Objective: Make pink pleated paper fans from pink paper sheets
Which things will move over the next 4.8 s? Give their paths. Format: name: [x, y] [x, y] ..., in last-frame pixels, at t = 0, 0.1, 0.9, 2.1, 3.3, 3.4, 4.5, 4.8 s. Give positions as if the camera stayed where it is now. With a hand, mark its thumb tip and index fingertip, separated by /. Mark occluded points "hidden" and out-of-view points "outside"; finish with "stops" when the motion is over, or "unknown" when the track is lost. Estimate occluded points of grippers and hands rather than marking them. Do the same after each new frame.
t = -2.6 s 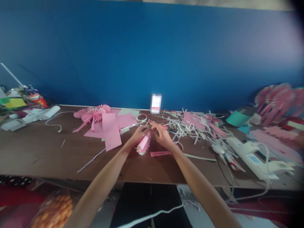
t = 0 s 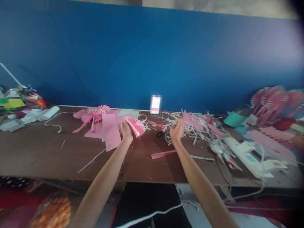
pink pleated paper fan: [135, 126] [137, 127] [141, 127] [150, 130] [150, 129] [150, 129] [151, 137] [151, 136]
left hand: [126, 120]/[128, 123] [127, 120]/[129, 123] [131, 121]/[133, 125] [146, 125]/[145, 123] [146, 126]/[144, 122] [146, 125]/[145, 123] [148, 129]/[148, 127] [149, 129]/[148, 126]
right hand: [176, 125]/[176, 119] [175, 126]/[174, 120] [148, 136]/[148, 126] [159, 126]/[158, 124] [159, 126]/[158, 127] [159, 125]/[159, 129] [157, 126]/[158, 124] [158, 126]/[158, 125]

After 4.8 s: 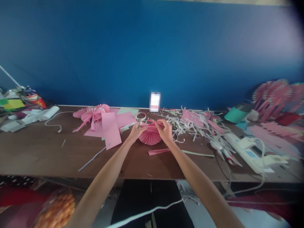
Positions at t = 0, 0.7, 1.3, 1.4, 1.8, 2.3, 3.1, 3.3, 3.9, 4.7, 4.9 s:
pink pleated paper fan: [151, 134] [149, 132] [149, 133] [150, 131] [140, 124] [145, 129] [144, 131] [145, 129] [144, 127] [142, 122] [142, 124]
folded pink paper handle strip: [154, 122] [154, 122] [157, 122] [157, 122] [158, 123] [158, 116] [155, 127] [158, 127] [153, 133] [153, 130] [160, 123]
left hand: [148, 127]/[147, 124] [142, 124]/[143, 125] [142, 123]/[142, 119] [144, 124]/[144, 120] [131, 118]/[132, 118] [138, 121]/[138, 120] [139, 122]/[138, 121] [139, 123]/[140, 119] [144, 124]/[142, 121] [146, 125]/[145, 123] [146, 125]/[143, 122]
right hand: [157, 123]/[157, 122] [158, 124]/[159, 117] [160, 123]/[161, 116] [161, 123]/[162, 116] [166, 121]/[163, 119] [161, 117]/[160, 118] [155, 132]/[154, 129] [157, 129]/[156, 129] [155, 135]/[154, 134] [155, 132]/[152, 127] [159, 128]/[158, 119]

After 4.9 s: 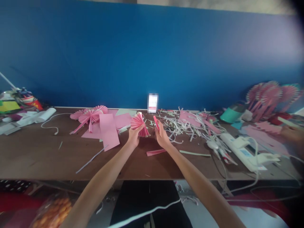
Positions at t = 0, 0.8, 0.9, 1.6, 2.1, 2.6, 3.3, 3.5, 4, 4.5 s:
pink pleated paper fan: [140, 125] [140, 124] [140, 125] [139, 124] [139, 123] [136, 120] [135, 119] [137, 119] [141, 122] [141, 121]
folded pink paper handle strip: [156, 124] [150, 127] [150, 127] [148, 129] [148, 131] [140, 131] [139, 135] [140, 138] [145, 142] [141, 140]
folded pink paper handle strip: [157, 152] [157, 152] [157, 152] [157, 152] [157, 152] [157, 152] [151, 136] [159, 125] [160, 131] [152, 132]
right hand: [156, 129]/[156, 120] [152, 131]/[148, 123] [152, 131]/[147, 124] [149, 133]/[145, 126] [147, 135]/[152, 120] [142, 142]/[142, 126] [150, 136]/[150, 137] [159, 125]/[155, 126] [159, 126]/[157, 125] [152, 136]/[151, 136]

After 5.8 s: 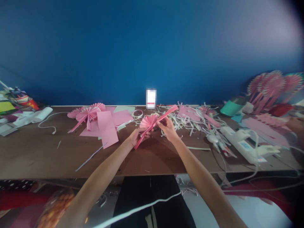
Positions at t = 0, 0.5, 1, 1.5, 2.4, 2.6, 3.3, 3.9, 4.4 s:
pink pleated paper fan: [149, 123] [150, 124] [153, 123] [154, 119] [154, 121] [151, 120] [145, 118] [147, 119] [149, 126]
folded pink paper handle strip: [141, 140] [140, 142] [143, 143] [145, 128] [132, 131] [131, 132] [129, 127] [129, 126] [130, 130]
folded pink paper handle strip: [167, 114] [166, 115] [168, 116] [171, 119] [167, 130] [166, 130] [159, 127] hidden hidden
right hand: [157, 122]/[158, 121] [156, 123]/[158, 119] [158, 123]/[160, 117] [158, 122]/[161, 120] [154, 126]/[158, 127] [153, 127]/[155, 127] [154, 128]/[151, 127] [155, 128]/[152, 127] [155, 130]/[151, 127]

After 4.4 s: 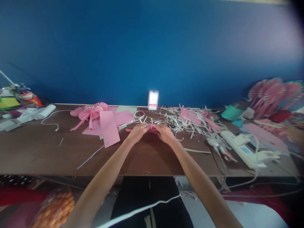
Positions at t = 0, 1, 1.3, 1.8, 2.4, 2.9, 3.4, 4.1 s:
pink pleated paper fan: [151, 127] [151, 122] [152, 121] [152, 119] [152, 118] [153, 123] [153, 124] [155, 120]
folded pink paper handle strip: hidden [168, 128] [171, 128] hidden hidden hidden [171, 134] [174, 127]
left hand: [146, 130]/[151, 129] [142, 127]/[148, 125] [146, 131]/[151, 125] [146, 128]/[148, 123] [144, 126]/[147, 125] [145, 126]/[148, 125] [149, 128]/[151, 128] [146, 124]/[143, 126]
right hand: [157, 132]/[153, 128] [158, 129]/[156, 129] [158, 128]/[155, 127] [159, 127]/[156, 125] [162, 124]/[160, 120] [159, 126]/[156, 124] [154, 129]/[152, 128] [159, 127]/[154, 125]

